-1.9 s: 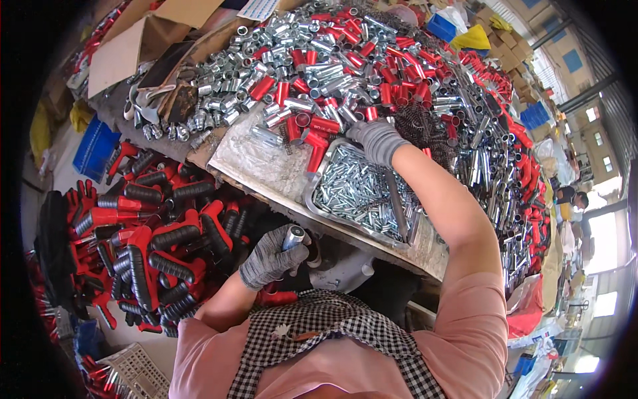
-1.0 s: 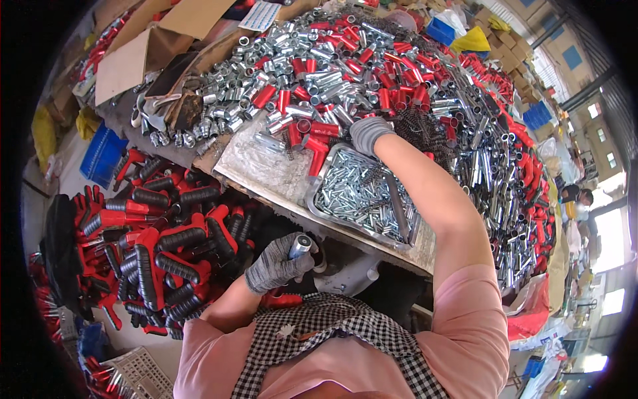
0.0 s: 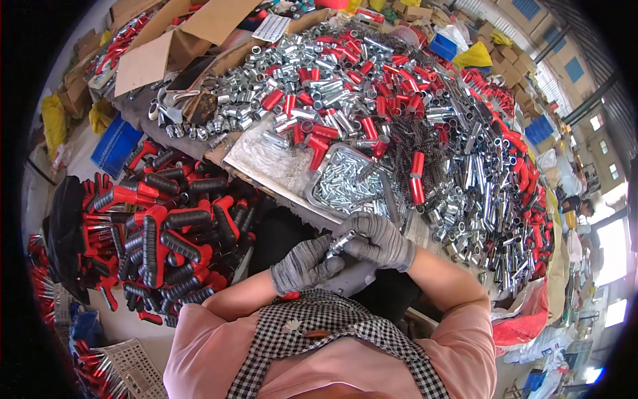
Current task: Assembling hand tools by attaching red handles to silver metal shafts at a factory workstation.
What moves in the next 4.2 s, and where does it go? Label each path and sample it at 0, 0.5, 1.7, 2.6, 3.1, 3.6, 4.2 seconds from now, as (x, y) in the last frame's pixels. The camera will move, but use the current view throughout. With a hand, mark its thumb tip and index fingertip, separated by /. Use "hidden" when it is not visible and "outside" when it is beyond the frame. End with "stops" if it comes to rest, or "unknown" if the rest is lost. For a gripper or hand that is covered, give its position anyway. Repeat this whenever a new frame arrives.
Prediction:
red-handled tool with silver shaft: (331, 250) (327, 237) (330, 253) (333, 277) (335, 277) (334, 276) (338, 283)
silver metal nozzle cap: (357, 233) (353, 224) (371, 236) (355, 270) (357, 269) (360, 269) (365, 280)
left hand: (341, 264)/(345, 244) (335, 245)/(339, 213) (340, 267)/(341, 249) (351, 287)/(346, 272) (352, 289)/(350, 272) (352, 287)/(351, 269) (357, 294)/(352, 279)
right hand: (349, 242)/(340, 231) (344, 240)/(326, 223) (369, 247)/(359, 225) (360, 281)/(362, 259) (358, 281)/(358, 261) (368, 273)/(370, 243) (373, 273)/(377, 246)

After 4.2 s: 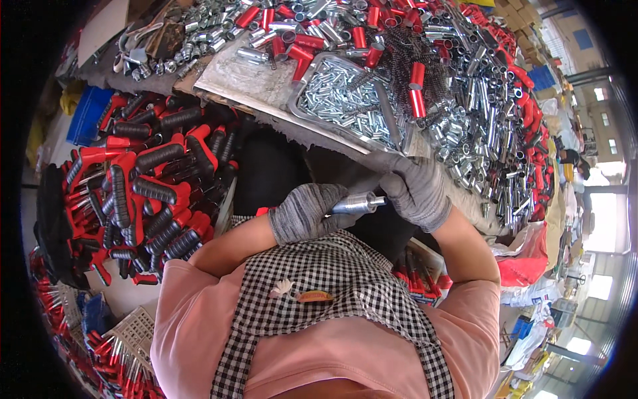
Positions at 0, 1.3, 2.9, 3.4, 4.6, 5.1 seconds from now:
red-handled tool with silver shaft: (327, 208) (339, 186) (308, 182) (345, 207) (359, 202) (355, 198)
silver metal nozzle cap: (360, 203) (357, 174) (285, 157) hidden hidden hidden
left hand: (351, 221)/(344, 203) (337, 195)/(348, 166) (334, 175)/(323, 183) (335, 191)/(342, 197) (356, 202)/(359, 207) (361, 194)/(365, 200)
right hand: (369, 192)/(371, 159) (329, 179)/(325, 168) (341, 213)/(348, 156) (357, 221)/(351, 215) (357, 202)/(357, 202) (357, 197)/(356, 198)

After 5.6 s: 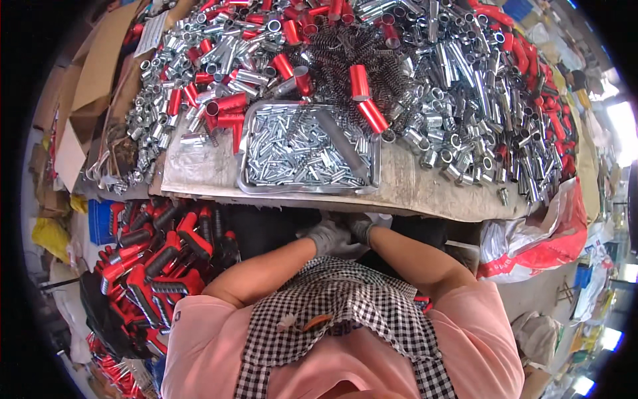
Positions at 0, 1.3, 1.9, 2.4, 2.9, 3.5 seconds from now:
red-handled tool with silver shaft: (348, 231) (359, 259) (465, 263) (488, 275) hidden hidden
silver metal nozzle cap: hidden (324, 242) (404, 225) hidden hidden hidden
left hand: (348, 245)/(344, 236) (312, 212)/(321, 219) (443, 245)/(445, 196) (415, 254)/(414, 242) (371, 264)/(370, 245) (271, 91)/(260, 82)
right hand: (328, 215)/(327, 207) (388, 283)/(378, 262) (501, 300)/(487, 268) (479, 285)/(472, 286) (472, 278)/(476, 280) (447, 272)/(449, 262)

